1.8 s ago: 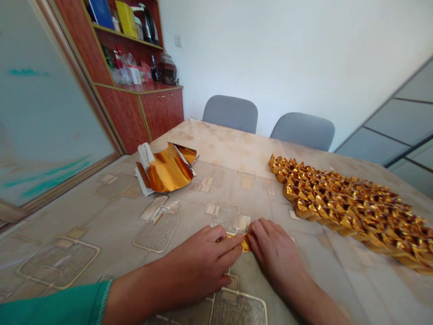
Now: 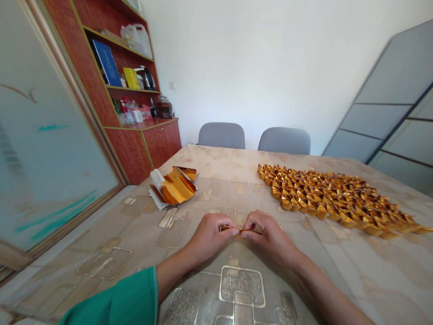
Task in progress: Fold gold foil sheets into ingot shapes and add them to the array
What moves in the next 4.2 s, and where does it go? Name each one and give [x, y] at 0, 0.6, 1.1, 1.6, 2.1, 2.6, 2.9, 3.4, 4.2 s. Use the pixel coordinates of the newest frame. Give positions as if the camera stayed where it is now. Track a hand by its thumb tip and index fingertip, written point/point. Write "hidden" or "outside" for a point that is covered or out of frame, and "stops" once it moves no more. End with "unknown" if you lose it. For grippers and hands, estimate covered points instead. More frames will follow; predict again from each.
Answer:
folded gold foil sheet: [240, 231] [241, 233] [241, 231] [244, 227] [243, 225] [239, 219] [237, 218] [238, 222] [247, 241]
left hand: [239, 230]/[239, 237] [235, 229]/[239, 232] [235, 231]/[235, 236] [239, 228]/[237, 237] [243, 223]/[242, 228] [239, 220]/[238, 219] [237, 218]/[234, 217] [237, 218]/[236, 219] [248, 232]/[242, 237]
right hand: [243, 231]/[247, 236] [250, 232]/[255, 238] [244, 231]/[246, 232] [253, 219]/[251, 219] [247, 218]/[251, 225] [240, 228]/[246, 233] [240, 225]/[244, 232] [244, 227]/[251, 237] [249, 220]/[254, 231]

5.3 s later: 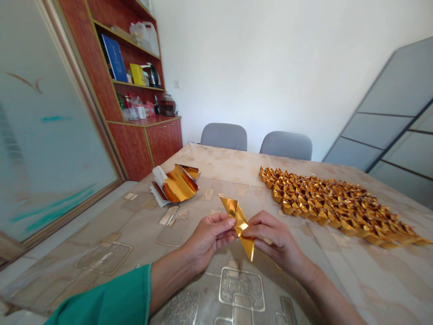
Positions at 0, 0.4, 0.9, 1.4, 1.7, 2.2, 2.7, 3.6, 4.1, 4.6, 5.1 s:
folded gold foil sheet: [240, 225] [240, 221] [237, 216] [238, 218] [238, 219] [235, 216] [235, 216] [236, 216] [236, 218] [235, 217] [246, 249]
left hand: [238, 221]/[233, 222] [241, 223]/[236, 224] [241, 224]/[236, 226] [244, 229]/[241, 231] [244, 231]/[240, 230] [241, 225]/[238, 223] [239, 223]/[235, 224] [240, 224]/[238, 226] [239, 223]/[235, 226] [238, 223]/[238, 222] [244, 239]/[250, 238]
right hand: [249, 240]/[240, 236] [249, 241]/[245, 240] [247, 228]/[249, 234] [246, 231]/[249, 237] [244, 232]/[249, 239] [245, 228]/[246, 233] [249, 223]/[251, 222] [244, 227]/[249, 233] [249, 220]/[246, 233] [243, 230]/[248, 225] [246, 236]/[248, 227]

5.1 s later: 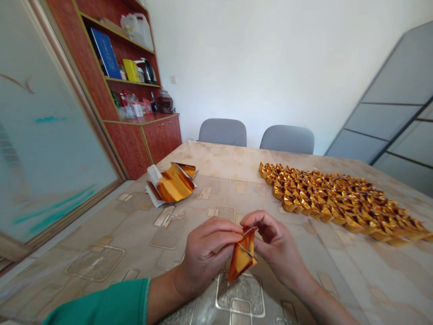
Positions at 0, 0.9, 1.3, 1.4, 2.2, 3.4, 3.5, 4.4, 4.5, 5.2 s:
folded gold foil sheet: [243, 253] [233, 218] [235, 219] [236, 220] [239, 222] [236, 227] [237, 227] [238, 219] stops
left hand: [241, 242]/[247, 242] [238, 227]/[237, 223] [236, 221]/[240, 226] [237, 222]/[238, 222] [236, 224]/[235, 226] [236, 224]/[230, 224] [236, 224]/[230, 227] [239, 227]/[235, 229] [238, 227]/[236, 229] [240, 232]/[240, 238]
right hand: [244, 238]/[246, 228] [241, 230]/[248, 237] [243, 225]/[249, 238] [243, 225]/[250, 239] [243, 224]/[252, 233] [244, 239]/[237, 241] [243, 241]/[238, 241] [243, 227]/[246, 232] [243, 227]/[246, 233] [245, 227]/[249, 236]

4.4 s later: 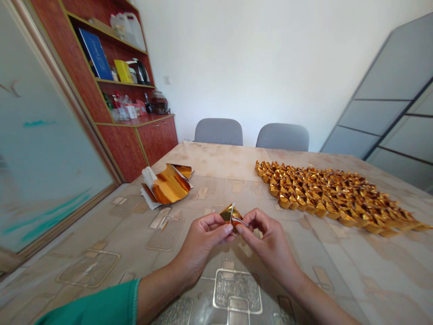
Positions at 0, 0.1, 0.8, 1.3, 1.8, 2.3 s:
left hand: [235, 226]/[231, 227] [234, 225]/[232, 228] [235, 231]/[236, 237] [236, 227]/[237, 233] [234, 224]/[235, 228] [236, 227]/[235, 232]

